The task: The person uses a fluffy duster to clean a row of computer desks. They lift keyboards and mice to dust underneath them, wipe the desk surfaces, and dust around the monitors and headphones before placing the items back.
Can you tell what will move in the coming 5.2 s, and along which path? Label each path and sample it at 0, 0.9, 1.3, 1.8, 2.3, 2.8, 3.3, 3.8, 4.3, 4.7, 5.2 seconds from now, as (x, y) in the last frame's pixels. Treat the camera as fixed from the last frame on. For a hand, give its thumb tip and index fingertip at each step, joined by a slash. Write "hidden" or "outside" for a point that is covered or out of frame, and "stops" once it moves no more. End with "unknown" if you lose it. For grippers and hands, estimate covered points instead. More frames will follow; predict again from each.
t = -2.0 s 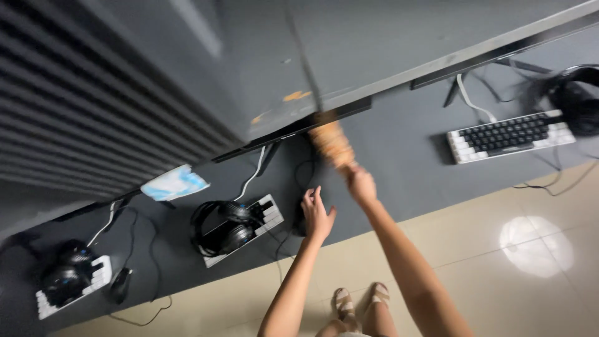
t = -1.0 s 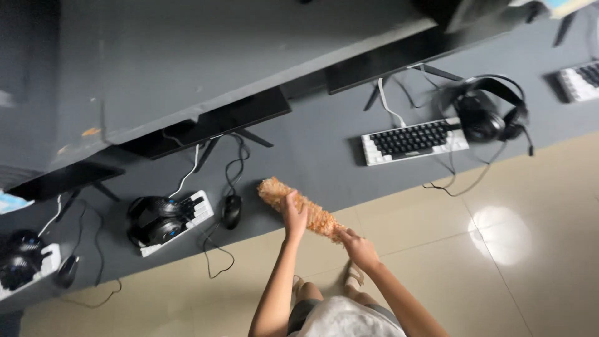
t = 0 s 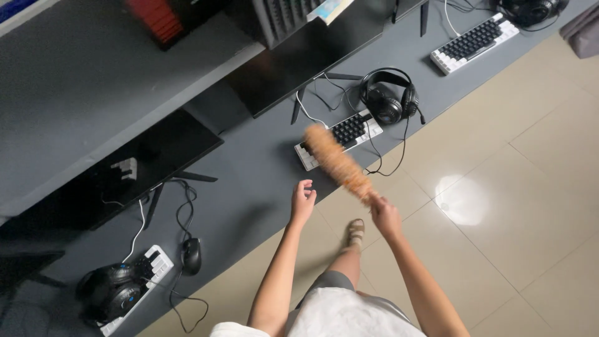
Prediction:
orange fluffy duster: (339, 164) (372, 142) (382, 135) (361, 119) (343, 102) (330, 201) (299, 178) (279, 132) (335, 118) (343, 100) (378, 88)
black and white keyboard: (341, 138) (339, 140) (341, 143) (329, 155) (331, 120) (288, 128) (290, 141) (291, 143) (306, 149) (306, 159) (306, 163)
left hand: (314, 190)/(310, 181) (324, 166)/(306, 134) (330, 171)/(310, 146) (308, 169)/(308, 164) (312, 144)/(340, 142) (294, 155)/(294, 145) (298, 165)/(284, 148) (297, 164)/(279, 151) (299, 180)/(284, 158) (294, 189)/(283, 162) (319, 162)/(303, 138)
right hand: (370, 205)/(363, 192) (405, 188)/(403, 173) (415, 182)/(413, 168) (405, 175)/(404, 160) (383, 159)/(381, 141) (377, 208)/(366, 198) (340, 178)/(333, 171) (315, 141)/(309, 138) (353, 137)/(349, 128) (368, 130)/(363, 123) (409, 137)/(405, 123)

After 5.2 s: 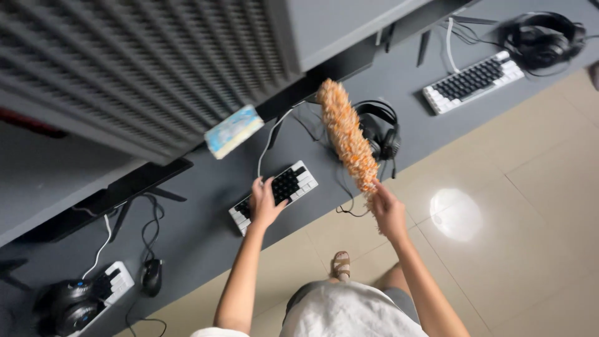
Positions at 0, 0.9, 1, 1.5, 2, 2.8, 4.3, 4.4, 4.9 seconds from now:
orange fluffy duster: (349, 139) (434, 159) (429, 162) (412, 141) (423, 130) (418, 150) (396, 171) (390, 172) (337, 170)
black headphones: (377, 130) (390, 127) (384, 127) (263, 185) (257, 183) stops
black wired mouse: hidden hidden hidden (378, 134) (378, 134) (370, 126) (341, 170) (336, 164) (325, 172)
left hand: (286, 202)/(270, 177) (379, 156)/(358, 138) (375, 155)/(354, 139) (273, 196)/(262, 211) (311, 213)/(305, 210) (371, 145)/(345, 136) (349, 180)/(331, 179) (345, 178)/(330, 177) (338, 184)/(321, 178)
right hand: (375, 197)/(374, 181) (486, 196)/(472, 184) (489, 198)/(473, 186) (472, 176)/(460, 162) (461, 176)/(455, 162) (467, 179)/(457, 170) (444, 210)/(433, 196) (434, 216)/(423, 200) (373, 193)/(365, 185)

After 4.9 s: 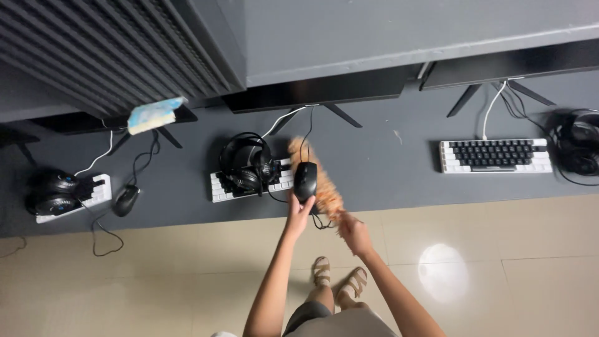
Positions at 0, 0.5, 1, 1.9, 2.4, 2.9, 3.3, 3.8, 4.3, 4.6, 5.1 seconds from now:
orange fluffy duster: (320, 183) (306, 140) (392, 172) (363, 121) (443, 112) (439, 169) (468, 208) (541, 180) (545, 171) (577, 177) (531, 151)
black wired mouse: (305, 181) (302, 183) (312, 182) (319, 177) (317, 181) stops
black and white keyboard: (495, 155) (495, 155) (495, 155) (495, 155) (495, 155) (495, 155) (495, 155) (495, 155) (499, 155) (504, 153) (521, 125)
left hand: (314, 197)/(302, 184) (309, 200)/(298, 186) (318, 193)/(303, 184) (336, 201)/(323, 180) (374, 192)/(370, 175) (390, 203)/(389, 192) (411, 208)/(413, 200) (440, 182)/(439, 168) (460, 182)/(463, 142) (462, 175)/(464, 134) (487, 144)/(487, 152)
right hand: (343, 221)/(339, 209) (331, 173)/(327, 163) (370, 220)/(378, 208) (374, 157)/(372, 155) (439, 142)/(420, 155) (440, 223)/(441, 209) (483, 272)/(488, 257) (526, 233)/(526, 227) (559, 234)/(563, 222) (580, 243)/(588, 224) (560, 222)/(569, 205)

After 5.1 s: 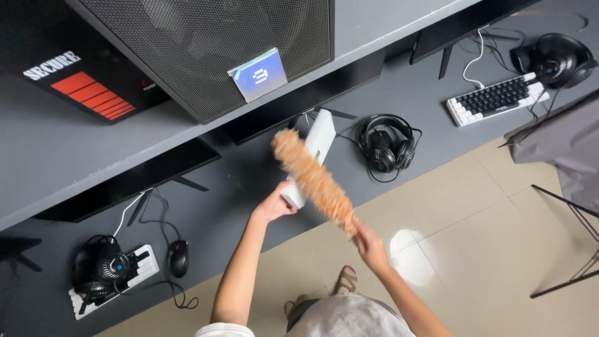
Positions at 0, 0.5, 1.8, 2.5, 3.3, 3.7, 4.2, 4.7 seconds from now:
orange fluffy duster: (314, 182) (347, 159) (244, 188) (321, 152) (334, 165) (343, 171) (458, 127) (457, 149)
black and white keyboard: (312, 156) (301, 150) (304, 162) (284, 165) (288, 184) (286, 185) (283, 190) (283, 190)
left hand: (287, 184)/(297, 187) (278, 176)/(300, 178) (277, 197)/(281, 182) (261, 195)/(262, 182) (264, 219)/(258, 185) (280, 207)/(266, 175) (390, 175)/(377, 146) (401, 168)/(387, 147)
right hand: (356, 235)/(354, 219) (363, 218)/(363, 201) (290, 208)/(290, 202) (328, 186)/(328, 172) (351, 209)/(351, 195) (363, 227)/(364, 212) (470, 194)/(471, 179) (488, 197)/(482, 183)

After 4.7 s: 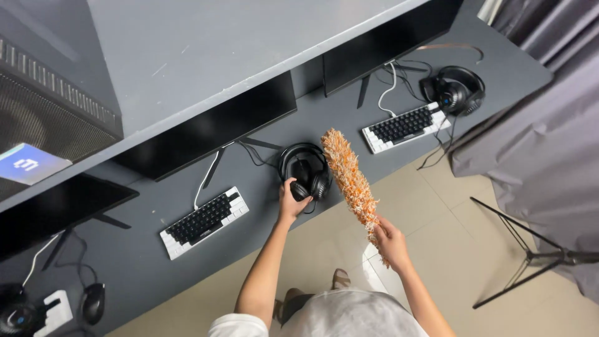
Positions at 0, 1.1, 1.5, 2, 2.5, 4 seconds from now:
orange fluffy duster: (351, 182) (333, 176) (349, 178) (329, 193) (336, 176) (299, 217)
black headphones: (305, 172) (195, 212) stops
black wired mouse: hidden (304, 174) (304, 173) (303, 165) (304, 185) (247, 196)
left hand: (312, 199)/(296, 179) (246, 236)/(229, 234) (311, 189)/(297, 179) (307, 181)/(299, 177) (308, 196)/(300, 186) (257, 198)/(253, 195)
right hand: (377, 227)/(374, 213) (362, 213)/(357, 203) (375, 215)/(372, 205) (375, 228)/(368, 214) (372, 210)/(363, 199) (346, 241)/(334, 230)

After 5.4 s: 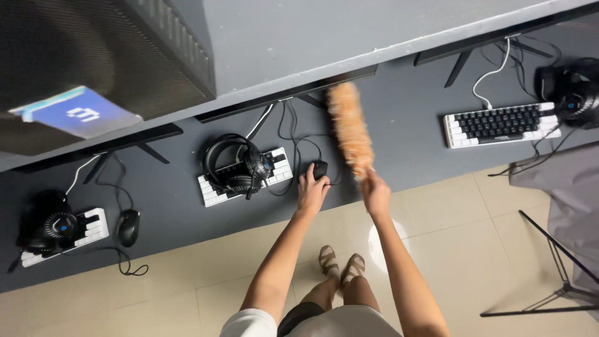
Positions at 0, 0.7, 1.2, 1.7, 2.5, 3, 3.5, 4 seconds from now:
orange fluffy duster: (351, 129) (355, 107) (421, 128) (481, 167) (515, 164) (567, 146) (551, 140) (529, 137)
black and white keyboard: (502, 124) (502, 124) (502, 124) (502, 124) (515, 123) (494, 133) (487, 88) (452, 83)
left hand: (329, 188)/(328, 183) (336, 171)/(336, 159) (381, 169)/(382, 161) (434, 165)/(426, 154) (468, 156)/(480, 110) (465, 155)/(461, 117) (469, 118)/(472, 126) (438, 132)/(435, 127)
right hand: (367, 177)/(368, 166) (376, 132)/(376, 124) (427, 176)/(429, 162) (520, 229)/(517, 213) (546, 225)/(545, 207) (571, 215)/(579, 198) (538, 202)/(543, 193) (526, 191)/(529, 180)

